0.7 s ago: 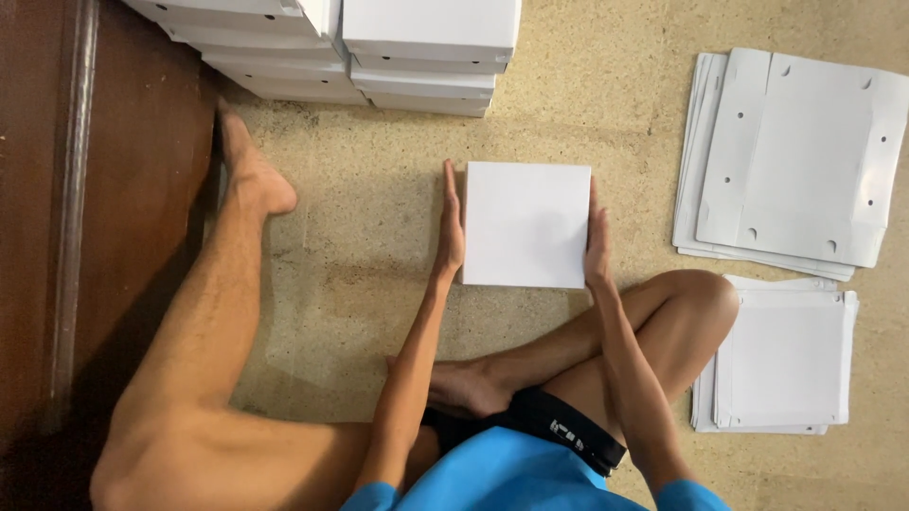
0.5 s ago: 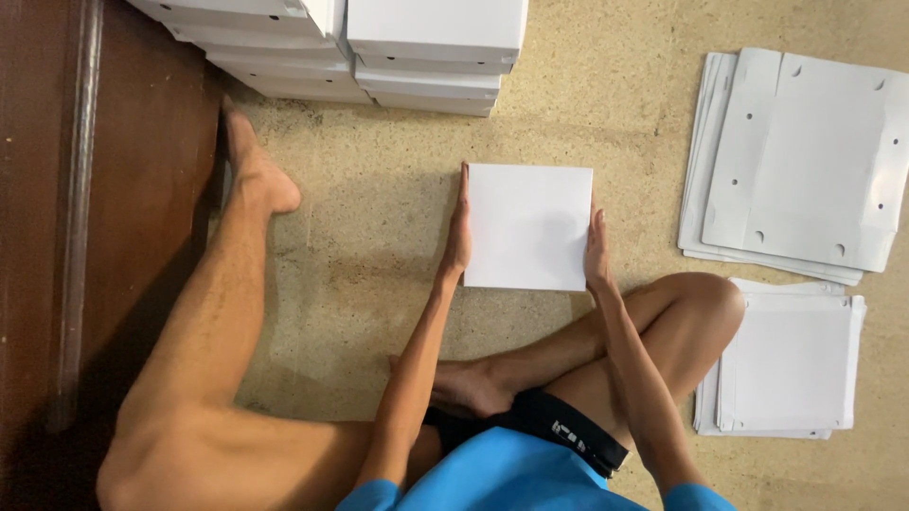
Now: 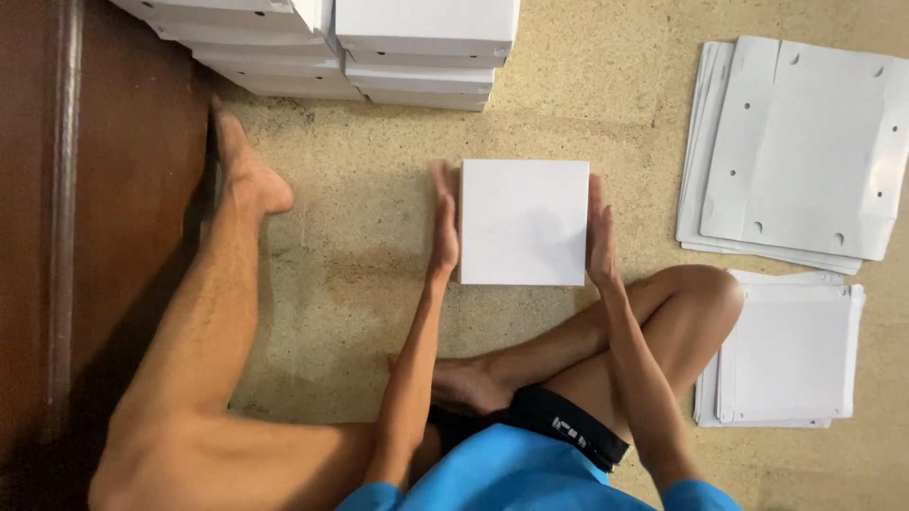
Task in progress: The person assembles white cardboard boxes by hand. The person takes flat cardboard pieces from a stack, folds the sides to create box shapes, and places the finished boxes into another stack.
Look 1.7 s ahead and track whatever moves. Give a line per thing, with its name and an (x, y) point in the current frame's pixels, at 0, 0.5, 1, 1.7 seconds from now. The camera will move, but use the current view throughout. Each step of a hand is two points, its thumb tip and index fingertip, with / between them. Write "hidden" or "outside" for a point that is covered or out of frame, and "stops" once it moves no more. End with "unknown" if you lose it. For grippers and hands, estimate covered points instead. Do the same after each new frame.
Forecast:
left hand: (447, 196)/(437, 162) (455, 230)/(457, 206) (459, 205)/(448, 189) (495, 169)/(488, 172)
right hand: (613, 206)/(600, 173) (599, 220)/(582, 198) (614, 205)/(597, 173) (561, 156)/(561, 130)

